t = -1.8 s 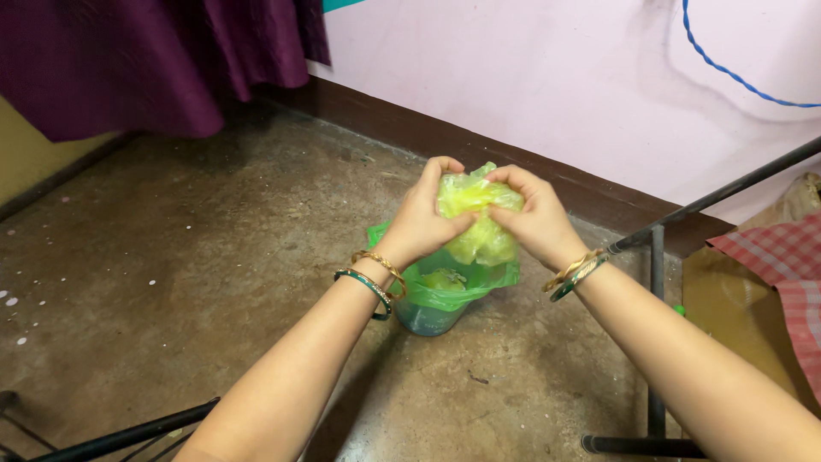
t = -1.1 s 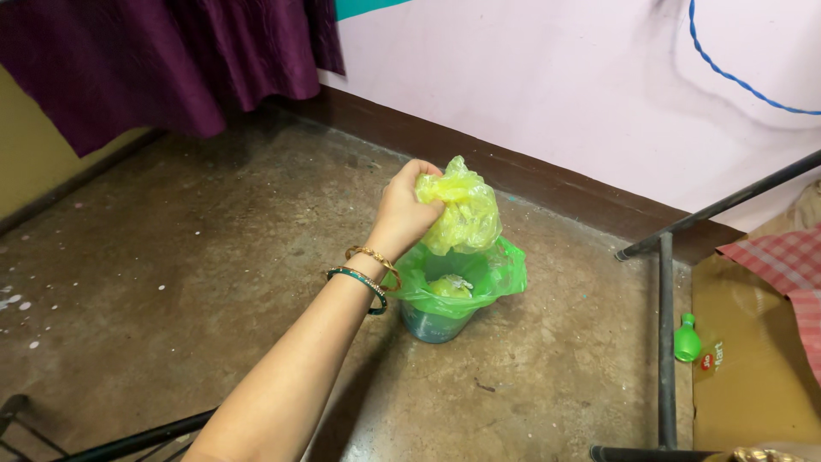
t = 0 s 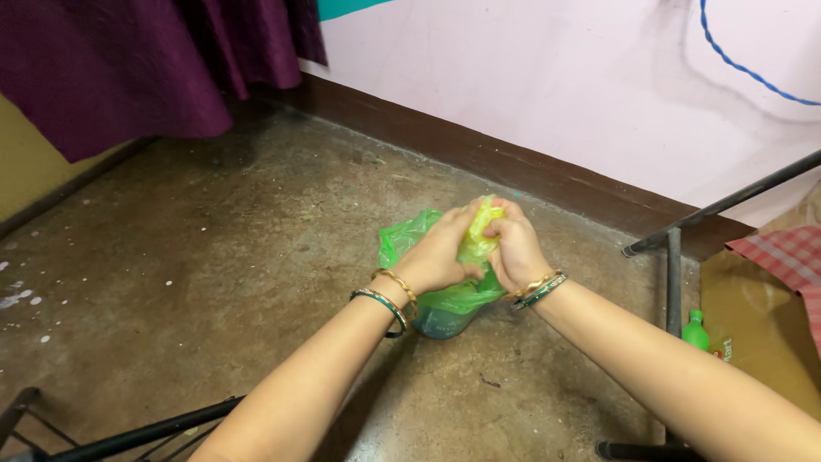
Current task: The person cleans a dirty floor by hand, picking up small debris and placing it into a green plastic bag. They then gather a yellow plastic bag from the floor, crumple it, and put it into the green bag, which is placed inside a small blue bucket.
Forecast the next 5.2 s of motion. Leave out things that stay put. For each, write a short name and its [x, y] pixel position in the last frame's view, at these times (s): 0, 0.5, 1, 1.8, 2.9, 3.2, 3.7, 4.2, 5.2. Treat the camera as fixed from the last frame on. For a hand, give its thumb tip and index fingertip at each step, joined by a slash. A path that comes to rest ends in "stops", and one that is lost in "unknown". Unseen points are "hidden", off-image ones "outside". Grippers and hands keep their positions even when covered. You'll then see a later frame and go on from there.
yellow plastic bag: [481, 231] [469, 233] [443, 264] [458, 268] [455, 267] [471, 259] stops
green plastic bag: [443, 272] [443, 272] [443, 272] [463, 257] [473, 252] [471, 256] [475, 257] [481, 237] [485, 274]
left hand: [479, 261]/[479, 193] [451, 244]/[446, 220] [428, 260]/[401, 238] [417, 219]/[420, 218] [421, 279]/[427, 230] [413, 254]/[416, 236] [436, 214]/[428, 222] [416, 177]/[422, 184] [486, 239]/[473, 224]
right hand: [489, 230]/[486, 203] [482, 240]/[470, 226] [462, 265]/[451, 248] [546, 271]/[544, 250] [462, 287]/[450, 282] [507, 242]/[502, 221] [518, 243]/[515, 235] [542, 203]/[539, 203] [474, 272]/[481, 224]

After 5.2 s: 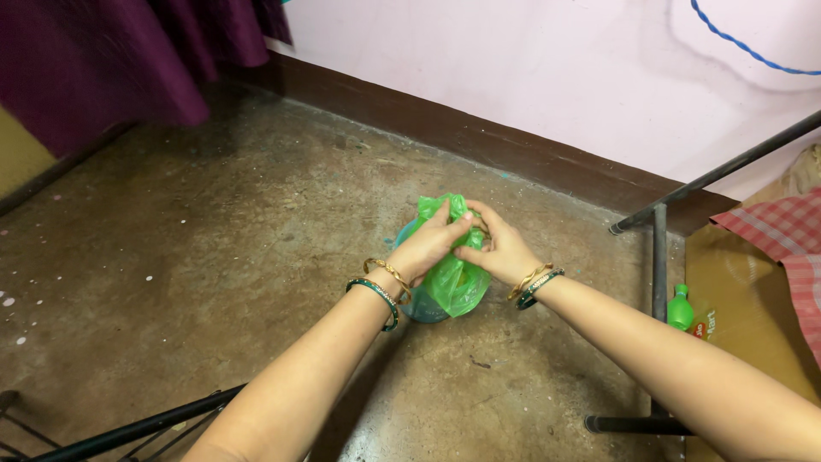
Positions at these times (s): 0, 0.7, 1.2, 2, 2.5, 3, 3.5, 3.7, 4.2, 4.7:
green plastic bag: [453, 262] [454, 258] [465, 251] [448, 245] [455, 242] [447, 235] stops
left hand: [469, 218]/[457, 204] [456, 225]/[465, 219] [478, 255]/[452, 220] [405, 220]/[396, 221] [403, 208]/[399, 190] [451, 303]/[432, 279] [431, 269]/[443, 265] [426, 263]/[440, 252] [427, 272]/[440, 267] [448, 278]/[425, 268]
right hand: [459, 254]/[465, 203] [454, 269]/[465, 210] [483, 231]/[491, 203] [493, 254]/[508, 216] [513, 243]/[503, 218] [492, 292]/[477, 275] [494, 271]/[489, 265] [504, 262]/[486, 254] [489, 275]/[480, 255] [490, 268]/[492, 249]

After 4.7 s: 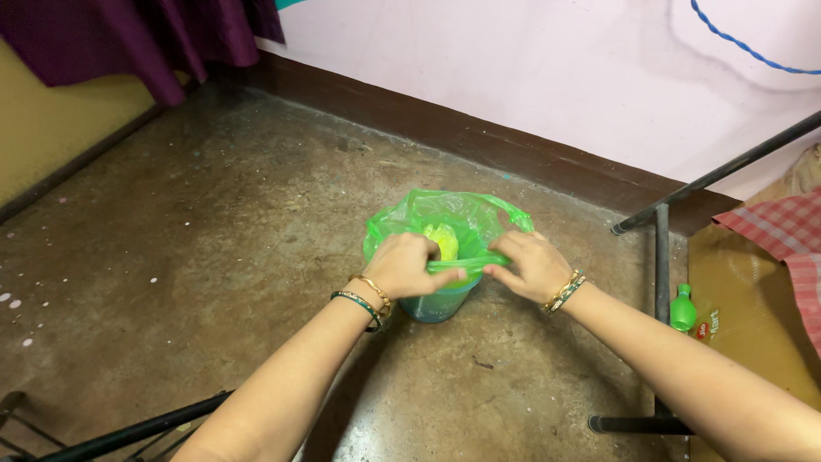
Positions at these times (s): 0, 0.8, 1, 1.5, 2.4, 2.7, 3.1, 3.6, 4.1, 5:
left hand: [450, 278]/[426, 268] [434, 214]/[414, 190] [415, 175]/[415, 174] [427, 187]/[424, 178] [423, 207]/[392, 206] [429, 236]/[392, 213] [424, 246]/[393, 239] [421, 234]/[401, 238] [414, 241]/[409, 245] [415, 237]/[404, 245]
right hand: [491, 268]/[494, 249] [525, 202]/[519, 196] [552, 149]/[541, 181] [548, 202]/[531, 181] [475, 246]/[472, 171] [482, 232]/[517, 197] [494, 243]/[504, 229] [464, 244]/[483, 212] [486, 249]/[493, 247] [499, 242]/[497, 243]

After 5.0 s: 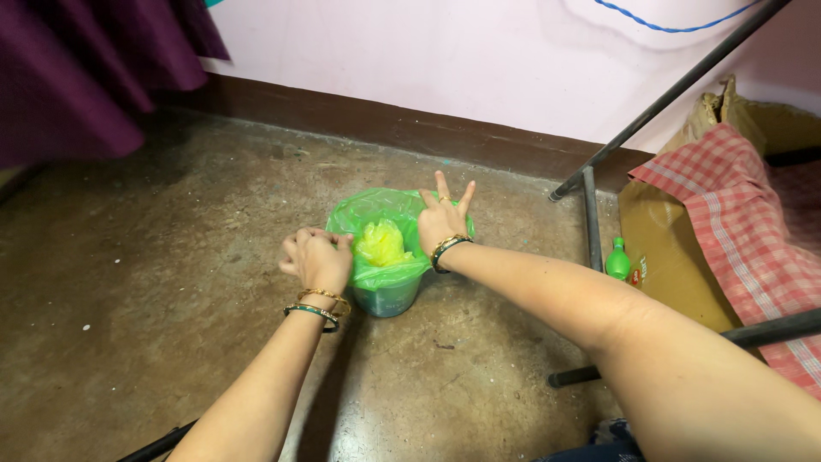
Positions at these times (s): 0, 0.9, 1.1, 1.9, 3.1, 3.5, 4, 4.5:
green plastic bag: [390, 237] [384, 236] [386, 236] [388, 235] [390, 248] [393, 252] stops
left hand: [349, 238]/[340, 247] [337, 235]/[340, 235] [337, 242]/[351, 239] [340, 251]/[353, 235] [348, 233]/[347, 221] [351, 226]/[348, 223] [345, 221]/[344, 225] [338, 226]/[345, 240]
right hand: [433, 230]/[431, 231] [431, 215]/[429, 214] [434, 222]/[421, 223] [433, 230]/[420, 222] [420, 222]/[422, 212] [414, 212]/[414, 209] [424, 203]/[424, 207] [452, 203]/[454, 212]

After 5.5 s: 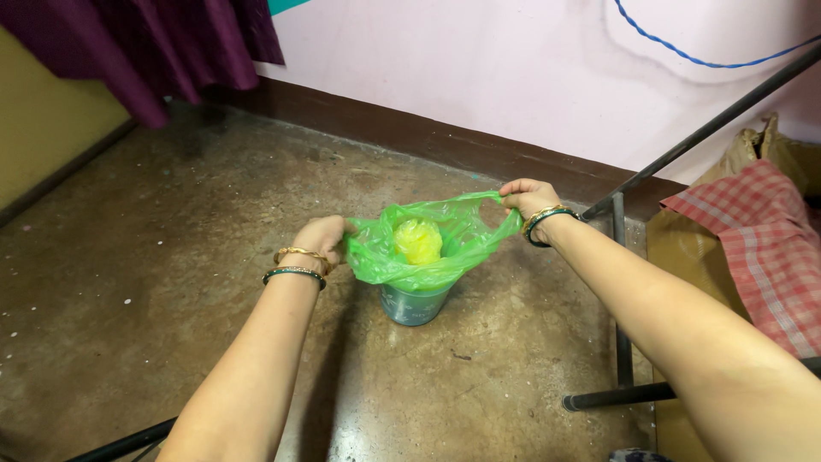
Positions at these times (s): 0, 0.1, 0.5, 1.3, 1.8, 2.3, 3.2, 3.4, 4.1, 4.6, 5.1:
green plastic bag: [425, 243] [424, 242] [424, 242] [428, 242] [415, 255] [418, 254] [425, 231] [425, 230] [433, 237] [438, 230] [445, 219]
left hand: [353, 227]/[357, 226] [357, 216]/[362, 225] [341, 222]/[342, 212] [367, 209]/[360, 204] [396, 181]/[399, 173] [371, 248]/[352, 240] [335, 189]/[337, 191] [347, 191]/[346, 182] [407, 157]/[412, 153] [409, 166]/[407, 144] [395, 251]/[384, 246]
right hand: [503, 201]/[503, 194] [500, 201]/[500, 193] [511, 199]/[507, 191] [486, 196]/[484, 190] [420, 205]/[424, 208] [435, 201]/[440, 197] [523, 198]/[497, 186] [513, 209]/[494, 169] [451, 177]/[455, 184] [449, 172]/[451, 181] [472, 149]/[476, 162]

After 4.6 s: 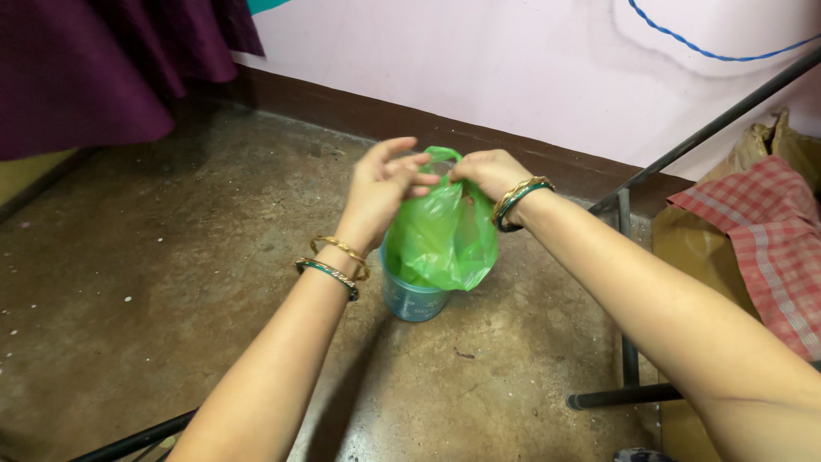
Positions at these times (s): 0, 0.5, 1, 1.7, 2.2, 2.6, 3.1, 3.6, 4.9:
green plastic bag: [440, 231] [448, 220] [448, 222] [445, 213] [444, 214] [442, 214] [437, 216] [440, 218] [429, 218]
left hand: [412, 167]/[410, 144] [396, 253]/[384, 248] [386, 247]/[382, 247] [382, 211]/[384, 198] [447, 195]/[439, 170] [443, 183]/[446, 179] [448, 200]/[444, 177] [452, 194]/[450, 174] [391, 156]/[400, 165]
right hand: [451, 173]/[453, 182] [474, 150]/[478, 163] [479, 149]/[481, 163] [484, 137]/[470, 143] [467, 165]/[446, 139] [460, 156]/[465, 142] [470, 149]/[467, 134] [466, 153]/[464, 139] [454, 208]/[459, 178]

